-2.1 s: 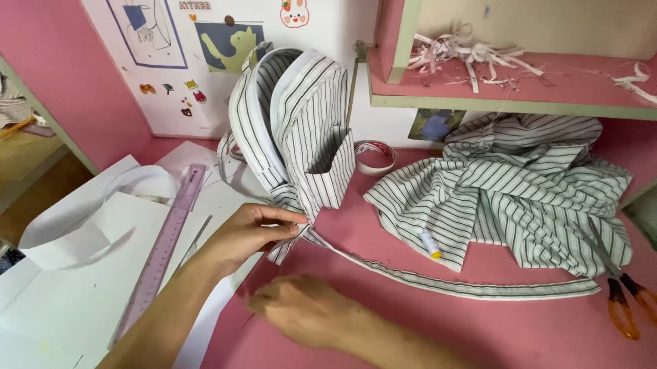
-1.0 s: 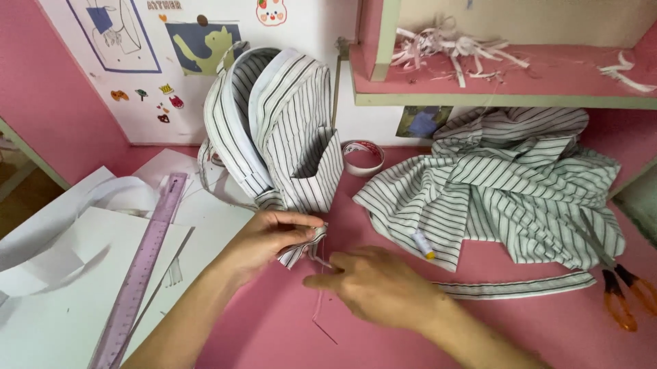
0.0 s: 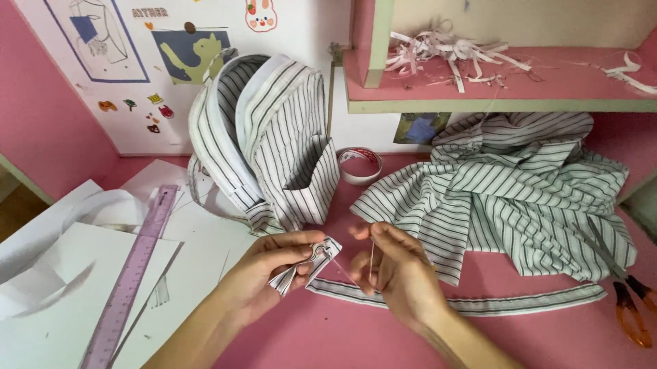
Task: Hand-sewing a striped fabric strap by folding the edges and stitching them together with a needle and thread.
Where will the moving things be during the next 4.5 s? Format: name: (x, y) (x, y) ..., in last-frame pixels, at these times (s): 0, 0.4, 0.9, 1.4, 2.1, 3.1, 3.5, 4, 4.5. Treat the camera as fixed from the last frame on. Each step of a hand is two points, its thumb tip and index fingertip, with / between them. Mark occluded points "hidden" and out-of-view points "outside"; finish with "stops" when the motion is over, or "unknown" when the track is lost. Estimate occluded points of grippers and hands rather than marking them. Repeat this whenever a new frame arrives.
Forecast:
long striped fabric strap: (364, 296) (381, 299) (390, 295) (386, 294) (377, 292) (352, 283) (350, 283) (444, 295) (444, 294)
sewing needle with white thread: (372, 260) hidden hidden hidden (351, 243) (346, 264) (346, 265) hidden hidden
left hand: (311, 256)/(326, 239) (323, 274)/(338, 254) (343, 287)/(350, 254) (324, 253)/(330, 247) (331, 260)/(337, 252) (331, 262)/(336, 251) (333, 263)/(335, 253) (334, 278)/(337, 272) (330, 276)/(330, 275)
right hand: (373, 233)/(360, 240) (363, 230)/(361, 254) (377, 226)/(375, 250) (372, 233)/(368, 248) (361, 250)/(360, 261) (360, 263)/(360, 278) (360, 264)/(361, 275) (347, 266)/(340, 264) (351, 263)/(351, 260)

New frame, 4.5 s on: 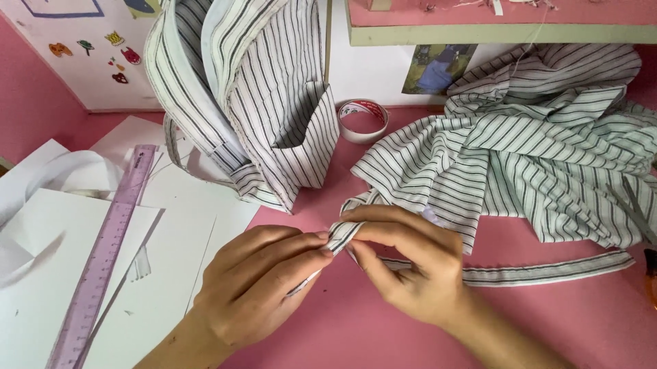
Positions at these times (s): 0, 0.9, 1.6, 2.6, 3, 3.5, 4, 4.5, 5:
long striped fabric strap: (472, 277) (376, 264) (378, 265) (371, 263) (371, 264) (369, 263) (388, 267) (371, 263) (372, 263)
sewing needle with white thread: hidden hidden hidden (345, 242) (345, 237) (343, 232) (346, 223) (352, 235) (358, 238)
left hand: (325, 252)/(325, 252) (322, 252)/(323, 248) (316, 246)/(326, 235) (325, 239)/(327, 219) (326, 239)/(328, 219) (321, 238)/(323, 217) (328, 243)/(331, 237) (326, 258)/(330, 252) (329, 266)/(329, 262)
right hand: (351, 236)/(352, 232) (370, 232)/(367, 242) (373, 233)/(358, 234) (350, 237)/(341, 230) (351, 231)/(346, 230) (357, 227)/(349, 227) (363, 232)/(361, 226) (373, 231)/(364, 230) (376, 234)/(370, 237)

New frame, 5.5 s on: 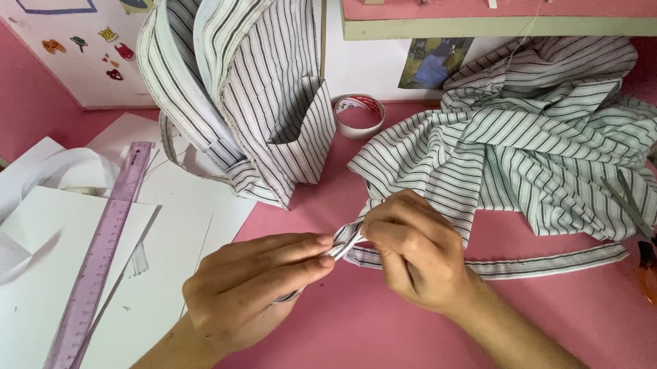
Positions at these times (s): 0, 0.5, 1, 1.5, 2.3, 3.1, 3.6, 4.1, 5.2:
sewing needle with white thread: (355, 236) (355, 238) (345, 238) hidden hidden hidden (336, 250) (334, 256) hidden
left hand: (330, 262)/(327, 258) (325, 264)/(325, 259) (319, 267)/(324, 260) (325, 271)/(333, 264) (323, 260)/(325, 258) (325, 260)/(321, 254) (322, 240)/(324, 228) (325, 244)/(322, 231) (315, 236)/(316, 219)
right hand: (376, 230)/(369, 236) (377, 233)/(363, 237) (356, 239)/(354, 239) (358, 240)/(339, 236) (355, 238)/(340, 229) (347, 249)/(340, 232) (341, 248)/(332, 235) (338, 255)/(326, 235) (339, 239)/(323, 229)

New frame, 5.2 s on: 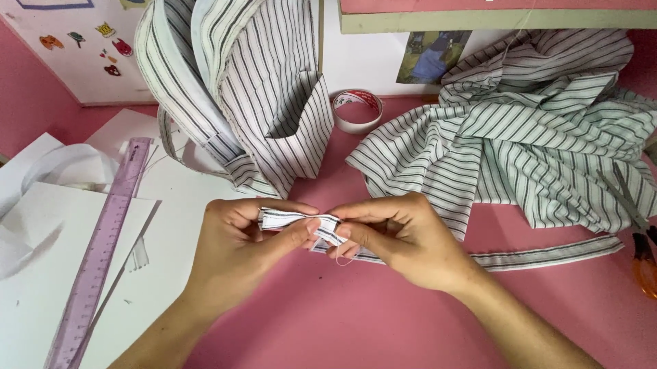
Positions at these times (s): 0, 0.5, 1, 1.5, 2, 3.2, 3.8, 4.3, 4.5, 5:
long striped fabric strap: (370, 256) (367, 256) (359, 252) (353, 249) (358, 248) (358, 249) (357, 254) (361, 255) stops
left hand: (315, 228)/(316, 211) (315, 231)/(318, 216) (305, 241)/(331, 233) (318, 244)/(324, 240) (330, 238)/(318, 228) (312, 240)/(319, 230) (322, 235)/(329, 230) (322, 229)/(330, 236) stops
right hand: (339, 230)/(323, 220) (338, 232)/(326, 225) (344, 227)/(331, 211) (348, 226)/(338, 219) (354, 224)/(347, 217) (361, 232)/(344, 225) (343, 234)/(333, 229) stops

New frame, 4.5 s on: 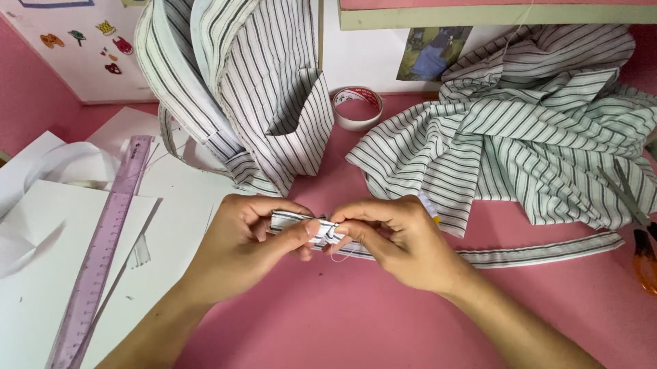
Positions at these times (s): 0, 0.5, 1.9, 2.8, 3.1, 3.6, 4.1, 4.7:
long striped fabric strap: (361, 251) (360, 251) (375, 256) (384, 255) stops
left hand: (318, 225)/(325, 233) (320, 227)/(328, 236) (310, 222)/(318, 216) (230, 164)/(231, 161) (236, 161)/(242, 160) (327, 228)/(325, 230) (297, 215)/(294, 212) (330, 239)/(337, 213)
right hand: (338, 229)/(328, 226) (338, 231)/(328, 227) (353, 216)/(335, 209) (395, 161)/(381, 187) (393, 162)/(382, 187) (390, 172)/(383, 188) (383, 177)/(380, 184) (375, 178)/(359, 198)

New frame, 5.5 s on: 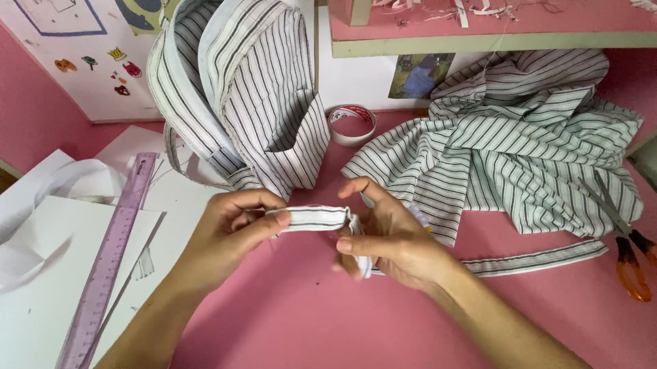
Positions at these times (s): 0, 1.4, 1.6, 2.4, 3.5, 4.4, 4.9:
long striped fabric strap: (363, 261) (406, 253) (434, 253) (392, 220) (339, 221) (340, 203) (356, 184)
left hand: (290, 223)/(293, 226) (252, 198)/(255, 198) (251, 199)/(254, 198) (243, 170)/(224, 174) (290, 233)/(301, 233) (257, 226)/(258, 234) (242, 174)/(275, 224)
right hand: (340, 247)/(338, 196) (371, 212)/(364, 193) (378, 208)/(364, 190) (375, 201)/(348, 173) (369, 226)/(357, 236) (429, 192)/(421, 211) (463, 161)/(453, 161)

